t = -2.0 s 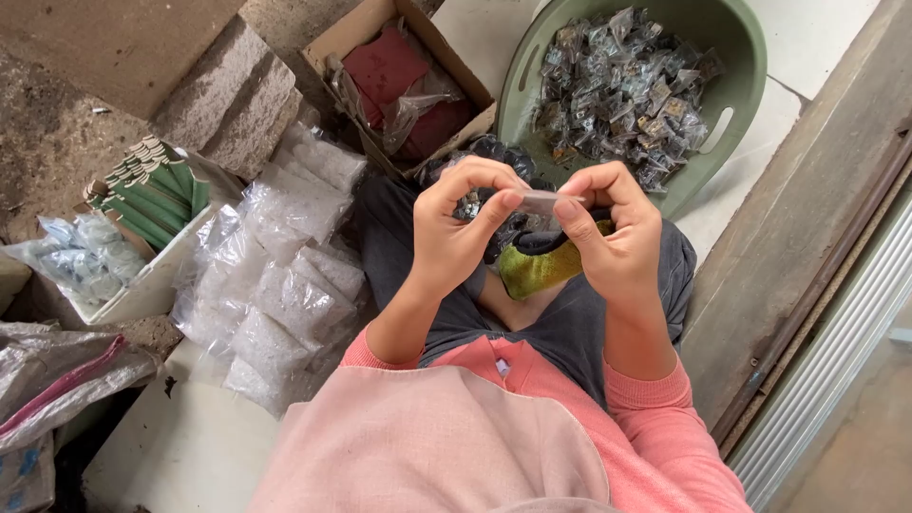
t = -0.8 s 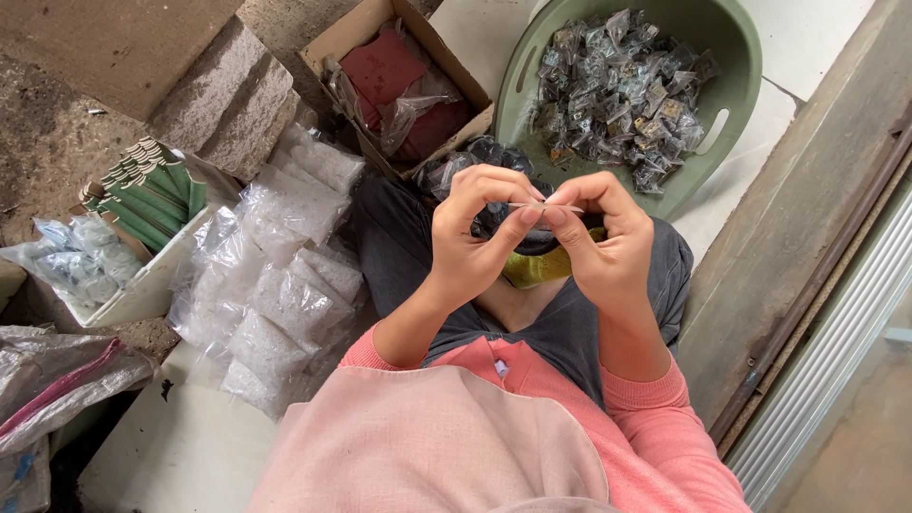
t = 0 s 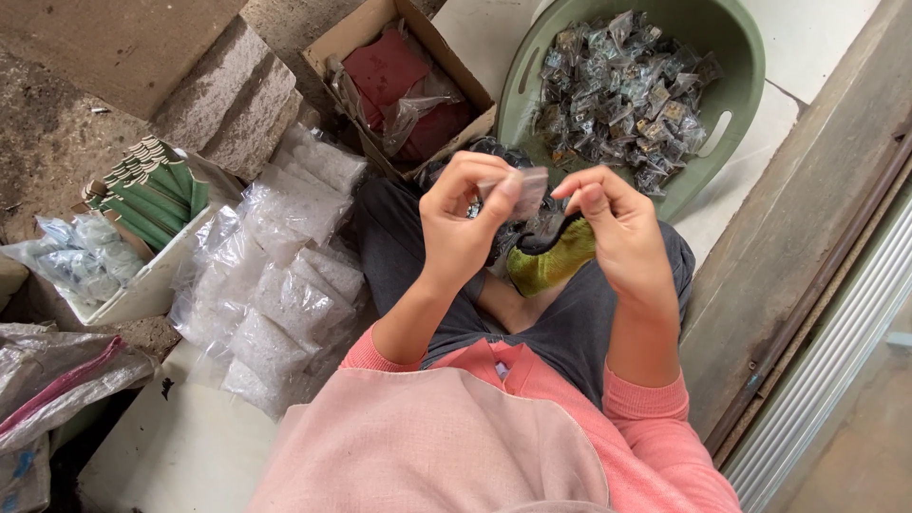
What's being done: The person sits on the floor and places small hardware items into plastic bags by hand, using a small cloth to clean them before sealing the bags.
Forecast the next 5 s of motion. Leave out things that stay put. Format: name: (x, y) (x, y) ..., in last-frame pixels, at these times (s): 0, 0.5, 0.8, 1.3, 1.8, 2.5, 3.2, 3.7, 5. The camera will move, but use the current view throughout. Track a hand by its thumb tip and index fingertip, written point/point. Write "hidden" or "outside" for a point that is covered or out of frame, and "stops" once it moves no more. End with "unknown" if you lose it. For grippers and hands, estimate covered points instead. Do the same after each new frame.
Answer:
green cloth with black edging: (550, 256) (566, 221) (563, 219) (546, 215) (552, 212) (491, 270) (555, 214) (519, 226) (564, 246)
small clear bag of hardware: (516, 192) (511, 191) (516, 186) (516, 196) (519, 204) (519, 262) (530, 193) (515, 204) hidden
left hand: (516, 180)/(516, 180) (508, 162)/(509, 161) (511, 159)/(512, 156) (521, 178)/(519, 177) (531, 186)/(528, 188) (531, 238)/(532, 241) (526, 199)/(542, 186) (516, 230)/(506, 224) (630, 209)/(631, 204)
right hand: (590, 182)/(559, 195) (596, 220)/(636, 206) (563, 205)/(560, 202) (550, 196)/(538, 213) (565, 194)/(548, 221) (522, 256)/(522, 246) (564, 202)/(552, 204) (529, 213)/(523, 226) (682, 211)/(682, 205)

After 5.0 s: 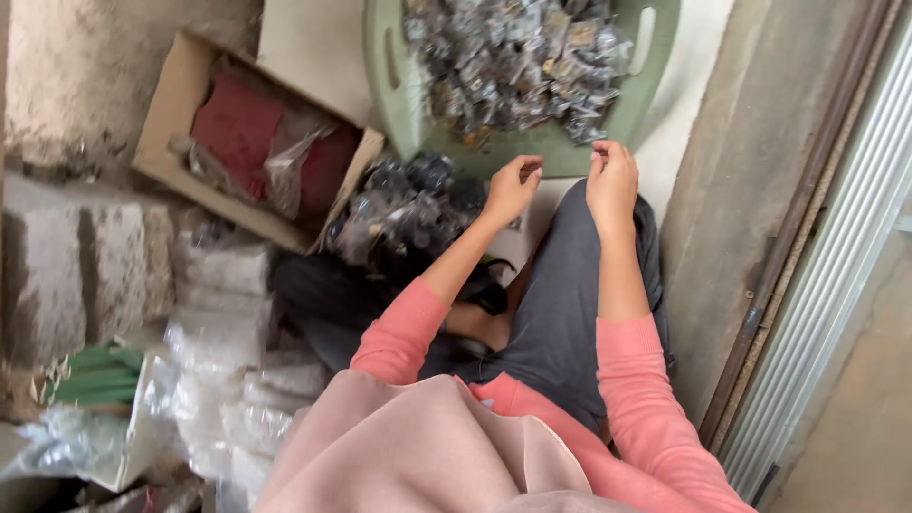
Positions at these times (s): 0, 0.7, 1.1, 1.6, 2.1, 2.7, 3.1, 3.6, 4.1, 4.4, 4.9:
green cloth with black edging: (482, 285) (482, 285) (402, 270) (430, 292) (456, 336) (380, 468) (402, 480) (450, 395) (392, 453) (386, 498) (410, 504)
small clear bag of hardware: hidden (511, 150) (326, 269) (309, 321) (356, 472) outside (348, 499) outside outside outside outside
left hand: (539, 171)/(540, 161) (510, 162)/(502, 156) (331, 275)/(332, 267) (310, 333)/(308, 310) (338, 467)/(342, 450) (335, 490)/(333, 499) (342, 479)/(343, 492) outside outside outside outside
right hand: (596, 156)/(594, 149) (514, 161)/(521, 154) (374, 248)/(391, 244) (459, 258)/(448, 235) (480, 332)/(464, 299) (429, 397)/(398, 341) (437, 406)/(451, 387) (432, 394)/(423, 365) (376, 441)/(397, 439) (371, 488)/(396, 481) outside/(393, 488)

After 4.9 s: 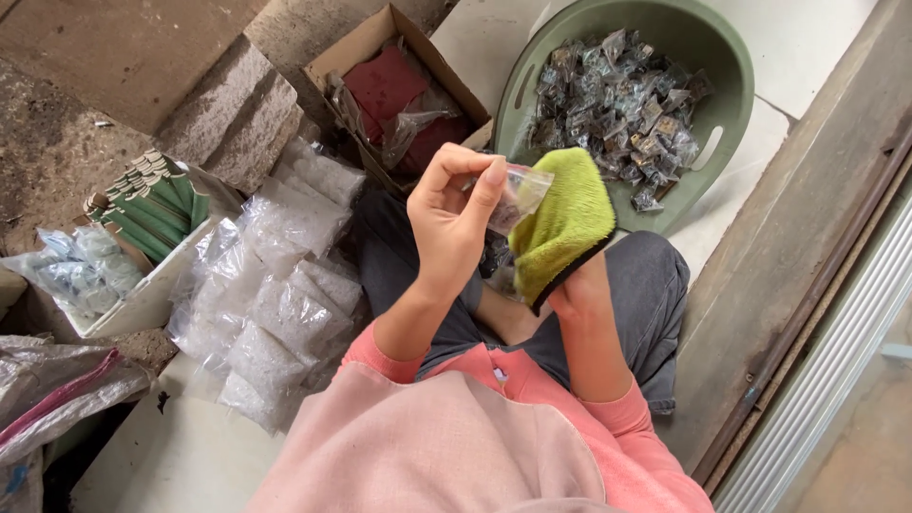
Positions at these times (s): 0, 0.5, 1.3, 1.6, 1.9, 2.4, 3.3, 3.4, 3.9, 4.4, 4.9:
green cloth with black edging: (564, 225) (554, 220) (547, 228) (560, 223) (555, 221) (548, 223) (516, 263) (522, 257) (550, 232) (533, 229) (563, 221)
small clear bag of hardware: (514, 197) (503, 192) (500, 217) (506, 214) (514, 212) (526, 208) (528, 220) (531, 194) (519, 201) (538, 201) (515, 198)
left hand: (500, 167)/(497, 163) (485, 162)/(484, 158) (523, 196)/(521, 192) (541, 205)/(540, 203) (545, 199)/(540, 203) (520, 179)/(520, 186) (543, 169)/(552, 177) (516, 163)/(561, 145) (509, 181)/(555, 166) (524, 204)/(570, 168) (489, 183)/(537, 134)
right hand: (573, 225)/(551, 218) (562, 225)/(566, 211) (532, 215)/(531, 228) (543, 203)/(540, 228) (529, 202)/(535, 211) (548, 205)/(550, 204) (539, 228)/(531, 212) (556, 213)/(551, 191) (553, 213)/(546, 209) (529, 218)/(529, 212) (560, 209)/(556, 201)

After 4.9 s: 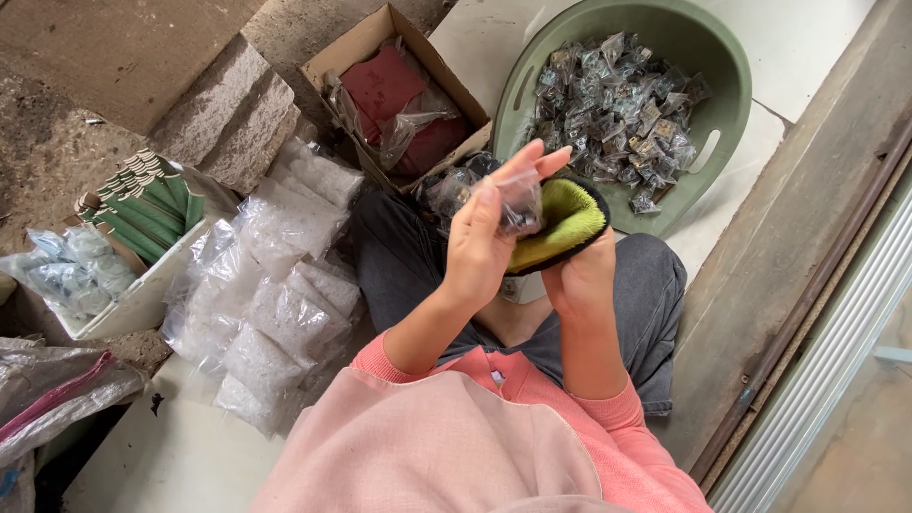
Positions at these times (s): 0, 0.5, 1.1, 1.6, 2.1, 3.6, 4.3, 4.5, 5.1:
green cloth with black edging: (564, 225) (545, 238) (525, 229) (475, 225) (490, 232) (550, 241) (506, 265) (520, 243) (583, 209)
small clear bag of hardware: (517, 202) (537, 187) (510, 195) (460, 179) (464, 172) hidden hidden hidden hidden
small clear bag of hardware: (643, 204) (643, 204) (643, 204) (643, 204) (643, 204) (557, 204) (484, 224) (498, 209) (540, 182)
left hand: (491, 188)/(540, 139) (534, 204)/(564, 166) (502, 214)/(503, 208) (456, 191)/(451, 188) (451, 186)/(441, 171) (552, 196)/(551, 211) (475, 217)/(478, 222) (488, 188)/(492, 204) (533, 165)/(547, 166)
right hand: (561, 213)/(557, 205) (541, 212)/(565, 228) (537, 217)/(533, 218) (484, 205)/(478, 198) (501, 209)/(493, 203) (573, 200)/(575, 198) (506, 249)/(506, 249) (550, 234)/(542, 227) (582, 198)/(602, 180)

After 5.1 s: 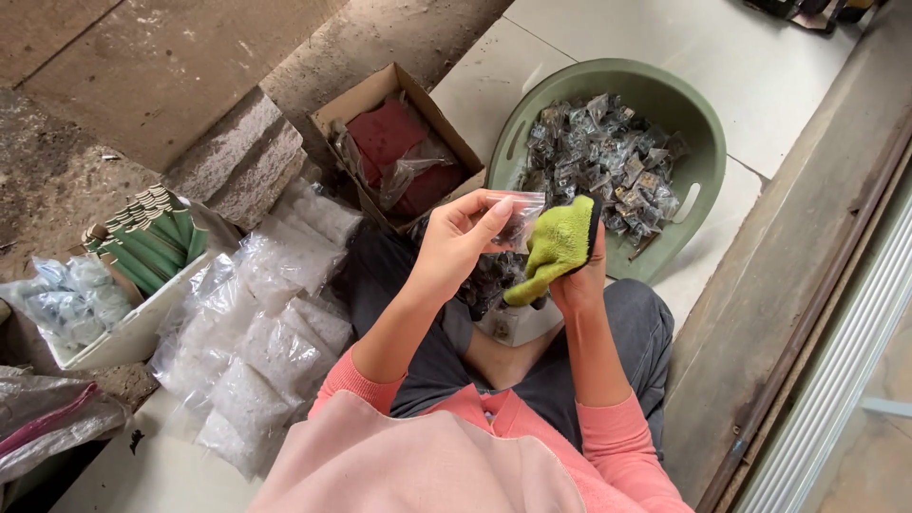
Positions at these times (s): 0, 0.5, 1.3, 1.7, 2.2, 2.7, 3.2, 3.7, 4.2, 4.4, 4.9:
green cloth with black edging: (557, 247) (566, 250) (523, 265) (553, 254) (526, 299) (548, 252) (524, 277) (548, 268) (508, 301) (551, 270) (527, 256)
small clear bag of hardware: (516, 219) (516, 230) (490, 245) (541, 292) (549, 265) (542, 252) (530, 241) (551, 290) (540, 261) (551, 245) (535, 230)
left hand: (508, 203)/(521, 205) (511, 209)/(516, 210) (512, 222)/(513, 234) (546, 268)/(547, 269) (527, 266)/(548, 228) (524, 278)/(511, 228) (515, 241)/(515, 243) (546, 281)/(546, 277) (527, 247)/(558, 236) (540, 289)/(550, 231) (520, 247)/(522, 241)
right hand: (557, 236)/(575, 220) (553, 229)/(559, 207) (547, 239)/(536, 233) (541, 264)/(533, 259) (572, 242)/(556, 241) (572, 240)/(566, 243) (537, 254)/(535, 246) (546, 254)/(546, 258) (560, 274)/(541, 253) (574, 246)/(559, 257) (534, 252)/(534, 247)

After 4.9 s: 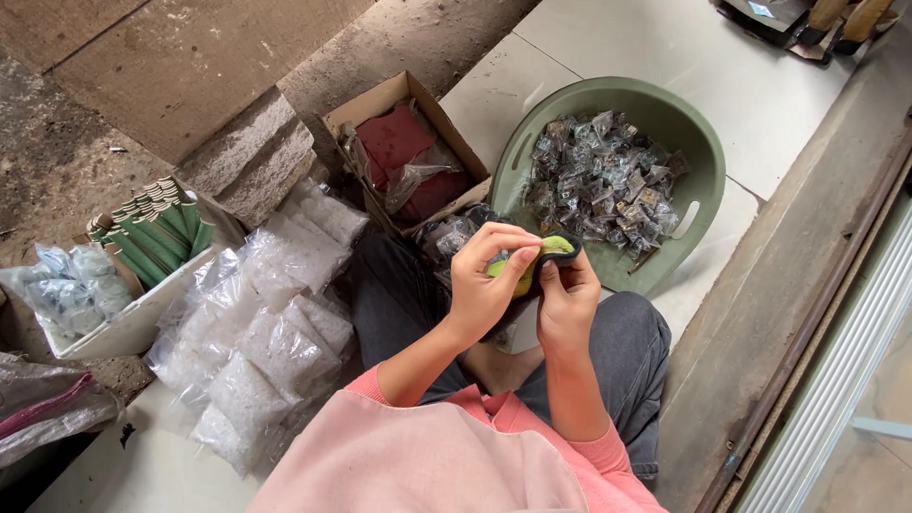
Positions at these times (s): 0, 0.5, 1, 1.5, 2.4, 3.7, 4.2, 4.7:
green cloth with black edging: (539, 259) (555, 260) (552, 240) (548, 240) (481, 282) (570, 297) (580, 292) (602, 245)
small clear bag of hardware: (548, 236) (532, 217) (512, 193) (527, 214) (473, 244) hidden hidden hidden
small clear bag of hardware: hidden hidden hidden hidden hidden hidden (633, 220) (599, 191)
left hand: (535, 248)/(538, 242) (530, 250)/(554, 215) (483, 171)/(529, 134) (503, 198)/(548, 165) (465, 256)/(462, 251) (597, 227)/(599, 224) (633, 229)/(631, 212) (589, 187)/(602, 179)
right hand: (545, 257)/(545, 252) (564, 258)/(546, 263) (578, 248)/(568, 228) (559, 235)/(552, 215) (491, 262)/(487, 260) (603, 291)/(589, 296) (605, 288)/(592, 296) (605, 246)/(598, 235)

